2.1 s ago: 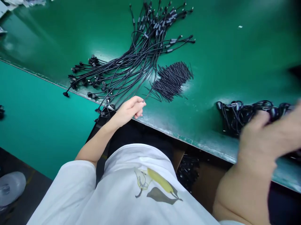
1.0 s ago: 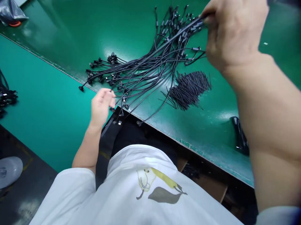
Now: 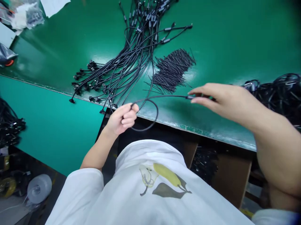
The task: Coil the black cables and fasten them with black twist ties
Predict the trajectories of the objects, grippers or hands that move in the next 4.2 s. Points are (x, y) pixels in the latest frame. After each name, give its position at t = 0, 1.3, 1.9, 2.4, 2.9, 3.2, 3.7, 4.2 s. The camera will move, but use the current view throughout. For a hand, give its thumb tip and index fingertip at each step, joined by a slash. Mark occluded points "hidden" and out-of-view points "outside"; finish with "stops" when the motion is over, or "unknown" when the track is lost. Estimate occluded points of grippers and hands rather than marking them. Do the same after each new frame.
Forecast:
black cable with grey sleeve: (150, 106) (162, 122) (167, 131) (167, 130) (155, 109) (155, 113) (172, 129) (171, 134)
left hand: (130, 101)/(138, 109) (166, 135)/(161, 122) (170, 127)/(171, 134) (171, 122)/(174, 132) (152, 104)/(160, 110) (157, 110)/(160, 116) (179, 138)/(174, 136) (180, 145)/(173, 137)
right hand: (193, 101)/(189, 96) (169, 113)/(164, 116) (179, 104)/(171, 112) (181, 104)/(172, 114) (154, 129)/(158, 105) (154, 133)/(155, 108) (177, 110)/(167, 114) (173, 104)/(168, 112)

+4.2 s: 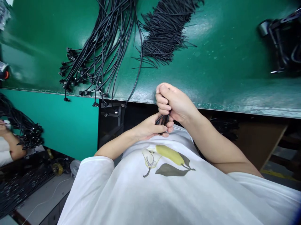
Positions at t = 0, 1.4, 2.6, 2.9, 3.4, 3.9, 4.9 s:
black cable with grey sleeve: (163, 117) (157, 91) (158, 95) (160, 96) (146, 90) (159, 102) (158, 99)
black twist tie: hidden hidden (154, 99) (156, 99) (150, 90) (160, 98) (159, 101)
left hand: (174, 128)/(170, 119) (160, 100)/(161, 107) (162, 100)/(167, 94) (163, 103)/(165, 101) (150, 91)/(156, 89) (157, 105)/(167, 109) (161, 95)/(167, 101)
right hand: (159, 81)/(159, 91) (193, 45)/(184, 57) (156, 109)/(155, 105) (158, 106)/(161, 104) (153, 90)/(160, 97) (160, 96)/(167, 103) (161, 102)/(165, 106)

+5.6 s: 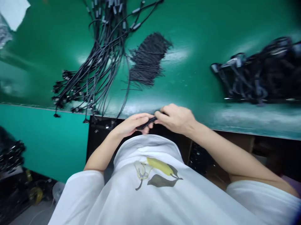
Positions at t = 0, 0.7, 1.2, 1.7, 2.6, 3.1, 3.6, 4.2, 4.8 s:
black cable with grey sleeve: (128, 67) (125, 63) (117, 78) (82, 44) (127, 105) (131, 112) (123, 107) (139, 112) (145, 126)
left hand: (150, 116)/(155, 122) (122, 108)/(123, 103) (87, 143)/(95, 136) (57, 131)/(66, 132) (100, 113)/(108, 116) (104, 128)/(116, 129) (103, 116)/(115, 110) (127, 113)/(131, 125) (148, 139)/(146, 137)
right hand: (153, 121)/(155, 115) outside (114, 33)/(116, 40) (138, 60)/(145, 63) (174, 99)/(173, 90) unknown

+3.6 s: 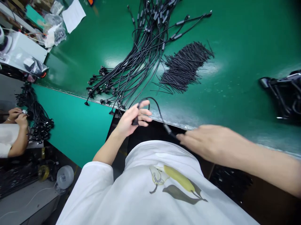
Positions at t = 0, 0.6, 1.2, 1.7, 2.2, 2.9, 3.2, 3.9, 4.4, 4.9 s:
black cable with grey sleeve: (153, 105) (171, 112) (172, 126) (169, 127) (163, 112) (159, 110) (161, 110) (171, 112) (181, 118) (182, 115)
left hand: (140, 107)/(148, 105) (162, 109)/(161, 123) (175, 141)/(171, 140) (169, 120)/(176, 135) (163, 111)/(168, 118) (158, 106)/(164, 112) (161, 105)/(162, 109) (175, 119)/(172, 116) (180, 130)/(179, 125) (181, 119)/(177, 124)
right hand: (187, 138)/(183, 142) (179, 102)/(177, 111) (165, 116)/(163, 116) (180, 105)/(174, 115) (166, 120)/(171, 110) (164, 120)/(163, 117) (171, 117)/(168, 115) (167, 125)/(167, 131) (179, 104)/(175, 115) (172, 106)/(179, 94)

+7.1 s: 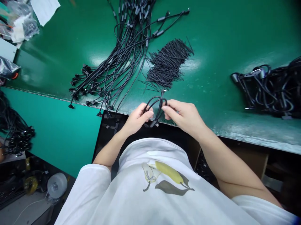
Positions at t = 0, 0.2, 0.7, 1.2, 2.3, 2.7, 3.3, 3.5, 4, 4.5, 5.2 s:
black cable with grey sleeve: (156, 111) (149, 111) (150, 118) (148, 113) (135, 99) (148, 117) (165, 116) (164, 119) (162, 120) (167, 118) (167, 117)
left hand: (154, 111)/(151, 114) (143, 112)/(144, 107) (146, 133)/(153, 134) (92, 99)/(98, 101) (113, 100)/(122, 92) (150, 120)/(156, 119) (160, 124)/(160, 127) (160, 129)/(159, 127) (157, 129)/(158, 130) (163, 123)/(169, 128) (168, 120)/(172, 127)
right hand: (163, 108)/(165, 113) (171, 117)/(177, 123) (155, 123)/(155, 122) (170, 125)/(167, 123) (179, 123)/(174, 111) (168, 142)/(164, 140) (176, 104)/(170, 113) (176, 101)/(171, 104) (172, 112)/(151, 113) (190, 99)/(164, 113) (180, 94)/(167, 112)

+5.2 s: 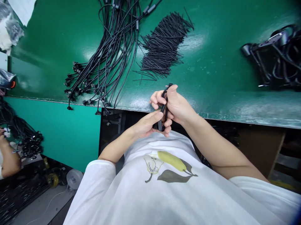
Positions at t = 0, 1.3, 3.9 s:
black cable with grey sleeve: (164, 109) (138, 102) hidden
left hand: (165, 112)/(171, 118) (143, 107)/(146, 110) unknown
right hand: (175, 82)/(164, 103) (149, 81)/(151, 81) unknown

